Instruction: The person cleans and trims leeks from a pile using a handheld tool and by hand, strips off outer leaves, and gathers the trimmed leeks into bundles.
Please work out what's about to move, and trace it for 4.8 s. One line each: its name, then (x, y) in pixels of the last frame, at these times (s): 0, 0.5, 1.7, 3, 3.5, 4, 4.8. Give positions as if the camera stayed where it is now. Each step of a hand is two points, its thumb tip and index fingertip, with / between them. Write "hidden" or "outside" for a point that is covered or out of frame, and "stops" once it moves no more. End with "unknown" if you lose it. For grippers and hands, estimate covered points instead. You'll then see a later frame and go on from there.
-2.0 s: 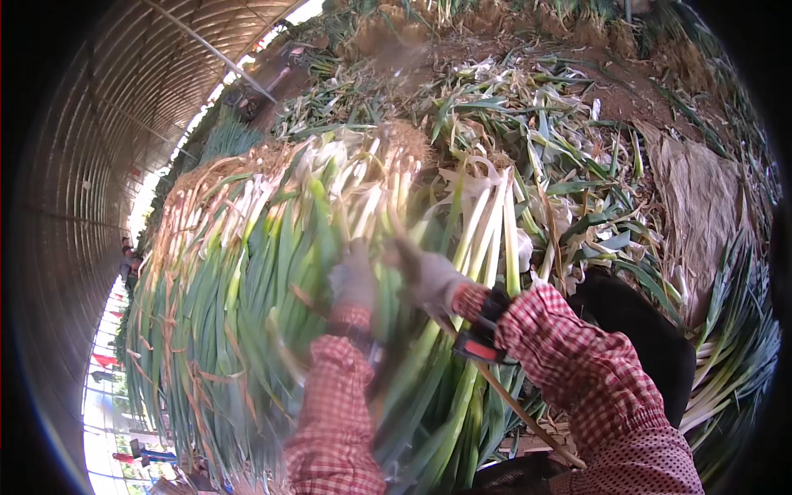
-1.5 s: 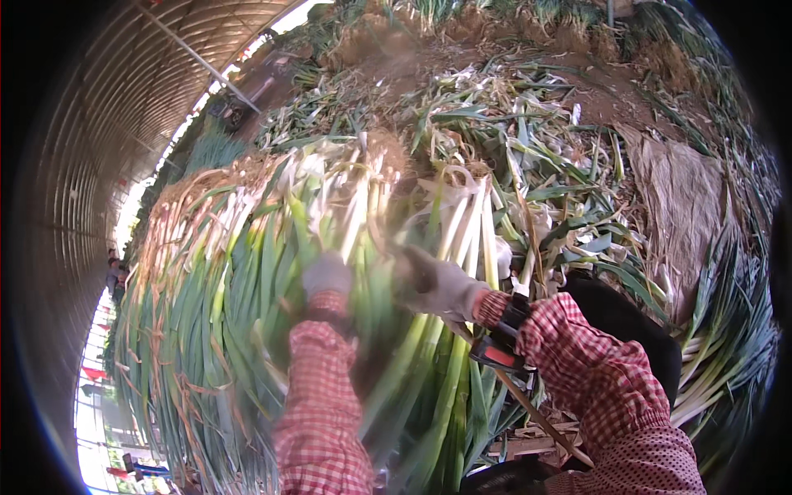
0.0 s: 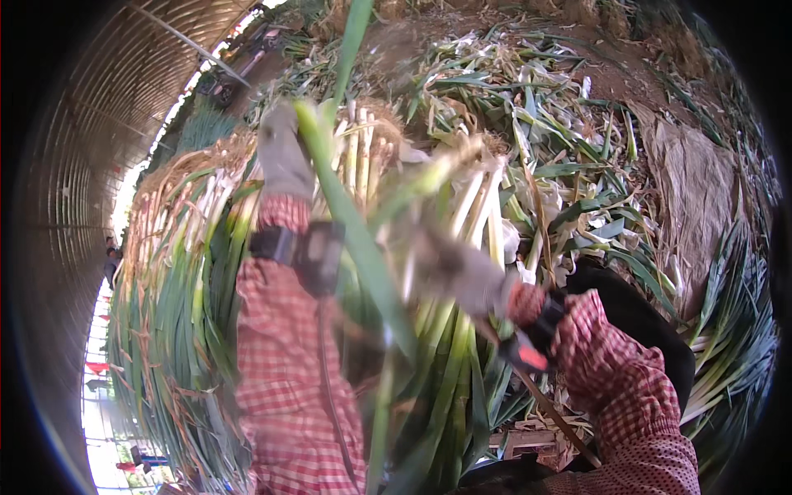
small trimming knife: (418, 238) (457, 253) (413, 330) (408, 352) (402, 248) (404, 262) (380, 254)
left hand: (288, 109)/(303, 106) (325, 234)/(304, 232) (382, 364)/(366, 350) (363, 359)/(357, 342) (380, 366)/(369, 345) (346, 251)/(324, 245) (357, 376)/(337, 362)
right hand: (424, 284)/(429, 224) (473, 310)/(471, 242) (431, 380)/(417, 310) (425, 391)/(416, 320) (407, 297)/(416, 241) (405, 306)/(410, 253) (383, 303)/(392, 244)

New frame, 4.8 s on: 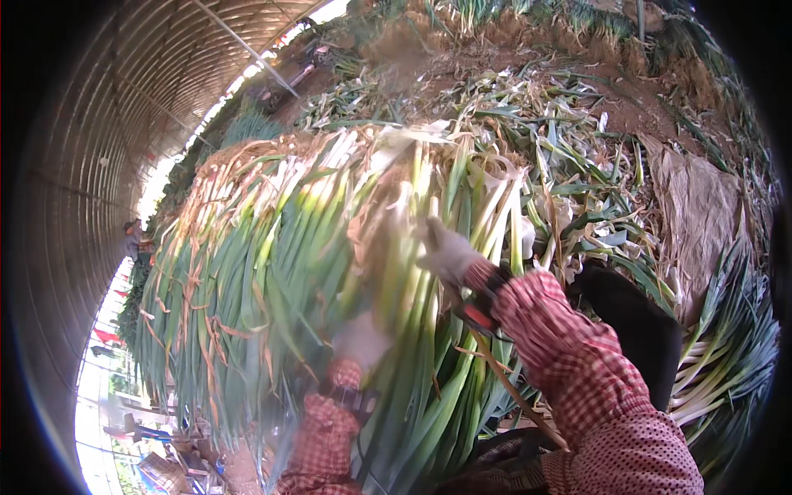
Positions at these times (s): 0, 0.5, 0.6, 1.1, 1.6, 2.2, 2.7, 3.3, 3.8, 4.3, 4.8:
small trimming knife: (423, 230) (428, 223) (410, 228) (410, 334) (407, 300) (406, 248) (448, 259) (459, 205) (475, 204) (465, 203) (456, 235)
left hand: (391, 332)/(373, 323) (395, 316)/(389, 315) (360, 309)/(353, 302) (350, 322)/(339, 317) (367, 314)/(353, 300) (374, 311)/(358, 298) (411, 306)/(398, 289) (434, 306)/(414, 290) (448, 309)/(435, 285) (445, 304)/(440, 288) (396, 305)/(398, 290)
right hand: (423, 267)/(432, 226) (435, 259)/(440, 216) (421, 261)/(422, 216) (435, 378)/(416, 319) (422, 342)/(414, 285) (418, 292)/(421, 239) (449, 302)/(456, 251) (454, 232)/(464, 199) (470, 226)/(475, 201) (462, 234)/(469, 208) (457, 268)/(463, 219)

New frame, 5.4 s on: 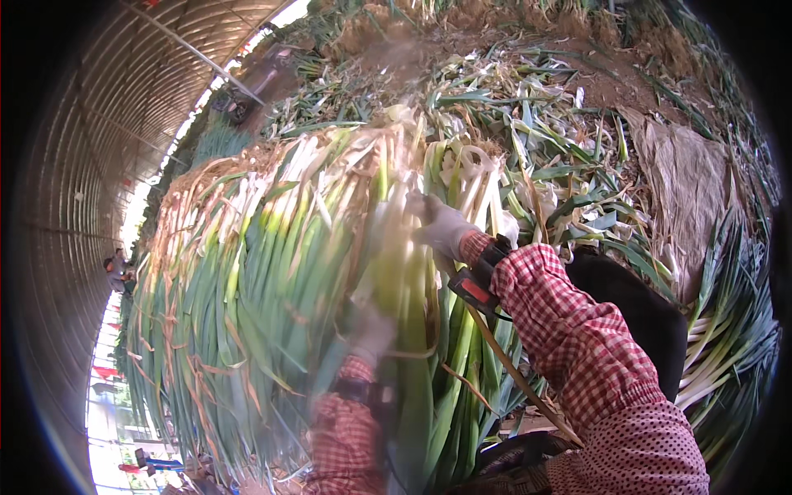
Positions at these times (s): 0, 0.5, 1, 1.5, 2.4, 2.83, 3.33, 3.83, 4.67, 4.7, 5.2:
small trimming knife: (418, 208) (443, 230) (455, 292) (396, 244) (391, 307) (391, 250) (422, 264) (432, 197) (440, 255) (446, 253) (420, 283)
thick white-stemmed leek: (386, 266) (356, 262) (437, 262) (441, 247) stops
thin yellow-green leaf: hidden hidden hidden hidden hidden hidden (358, 231) (341, 161) (373, 157) stops
left hand: (389, 320)/(381, 297) (361, 303)/(336, 278) (449, 385)/(418, 345) (384, 246)/(370, 242) (378, 295)/(348, 285) (377, 305)/(355, 300) (404, 285)/(375, 277) (299, 123)/(310, 126) (401, 260)/(392, 256) (403, 270)/(395, 262) (371, 261)/(366, 264)
right hand: (412, 235)/(425, 206) (444, 276)/(451, 221) (479, 350)/(464, 275) (414, 276)/(403, 236) (429, 342)/(396, 296) (397, 286)/(386, 236) (456, 303)/(424, 242) (464, 251)/(441, 193) (477, 296)/(445, 236) (483, 300)/(451, 238) (451, 330)/(427, 273)

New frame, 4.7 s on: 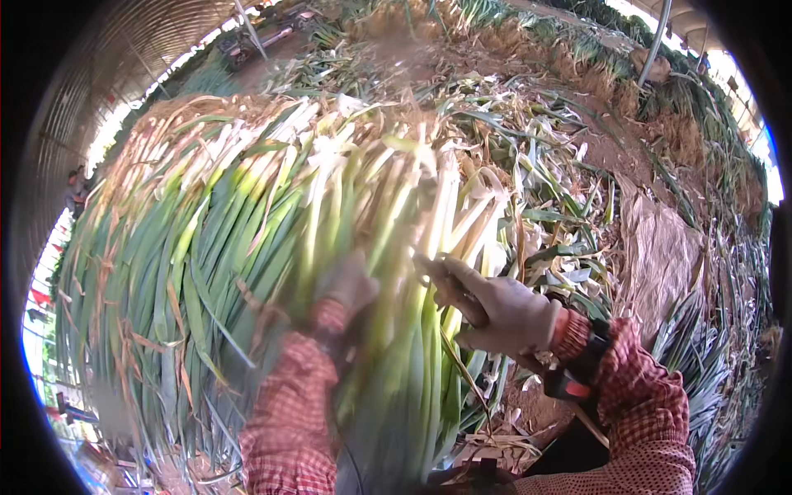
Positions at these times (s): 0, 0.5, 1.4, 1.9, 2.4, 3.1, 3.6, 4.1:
small trimming knife: (438, 276) (399, 301) (405, 255) (447, 248) (396, 313) (386, 217) (420, 283) (451, 284)
left hand: (369, 275)/(360, 264) (337, 257)/(328, 258) (301, 270)/(301, 274) (336, 279)/(328, 286) (310, 275)/(302, 277) (328, 284)/(322, 289) (365, 295)/(349, 287) (358, 220)/(337, 222)
right hand: (468, 336)/(448, 261) (425, 360)/(408, 291) (413, 309)/(404, 239) (455, 306)/(454, 241) (419, 375)/(403, 298) (386, 242)/(395, 200) (444, 344)/(433, 272) (459, 347)/(458, 271)

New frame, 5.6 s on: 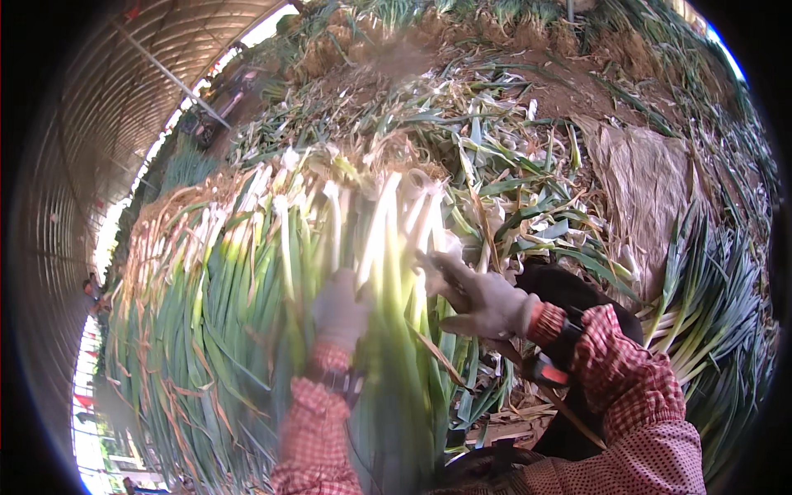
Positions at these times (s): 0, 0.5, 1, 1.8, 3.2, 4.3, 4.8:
small trimming knife: (433, 272) (452, 273) (500, 242) hidden hidden hidden hidden
bunch of trimmed leeks: (402, 297) (402, 297) (402, 297) (402, 297) (397, 300) (434, 312) (430, 314)
leek with long pale stalk: (370, 257) (357, 305) (408, 334) (415, 356) hidden hidden hidden
left hand: (366, 286)/(348, 280) (349, 349)/(334, 345) (390, 380)/(376, 372) (402, 391)/(387, 381) (291, 221)/(287, 223) (398, 292)/(383, 268) (387, 294)/(383, 294)
right hand: (452, 327)/(443, 260) (468, 339)/(469, 264) (493, 256)/(469, 258) (501, 265)/(496, 270) (412, 283)/(418, 285) (479, 271)/(457, 277) (460, 282)/(449, 291)

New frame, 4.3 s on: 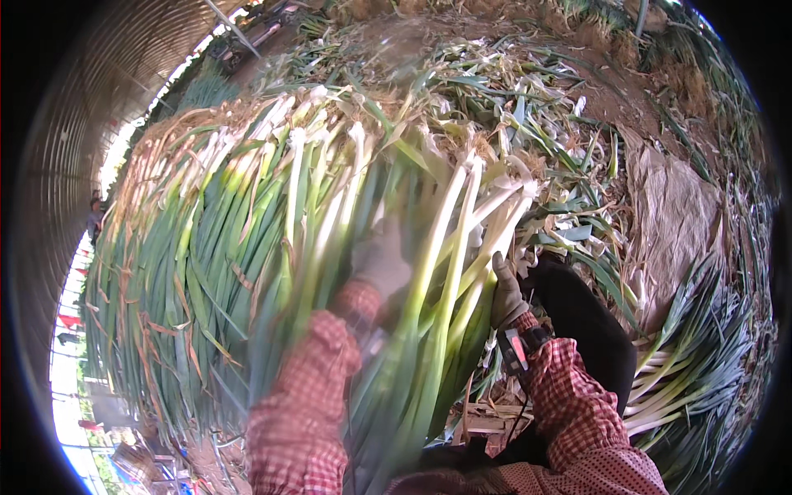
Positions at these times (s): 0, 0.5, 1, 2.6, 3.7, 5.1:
bunch of trimmed leeks: (441, 287) (434, 288) (424, 287) (418, 294) (430, 303) (435, 297)
handful of green outer leaves: (394, 198) (393, 202) (355, 84) hidden hidden hidden
dry brown leaf strip: hidden hidden hidden (362, 206) (280, 75) hidden
left hand: (407, 257)/(397, 227) (394, 255)/(388, 253) (327, 66)/(330, 71) (425, 73)/(434, 66) (205, 97)/(199, 97) (299, 90)/(306, 104)
right hand: (498, 256)/(472, 255) (474, 261)/(459, 267) (476, 261)/(456, 260) (467, 254)/(444, 258) (491, 251)/(464, 256) (494, 248)/(463, 246)

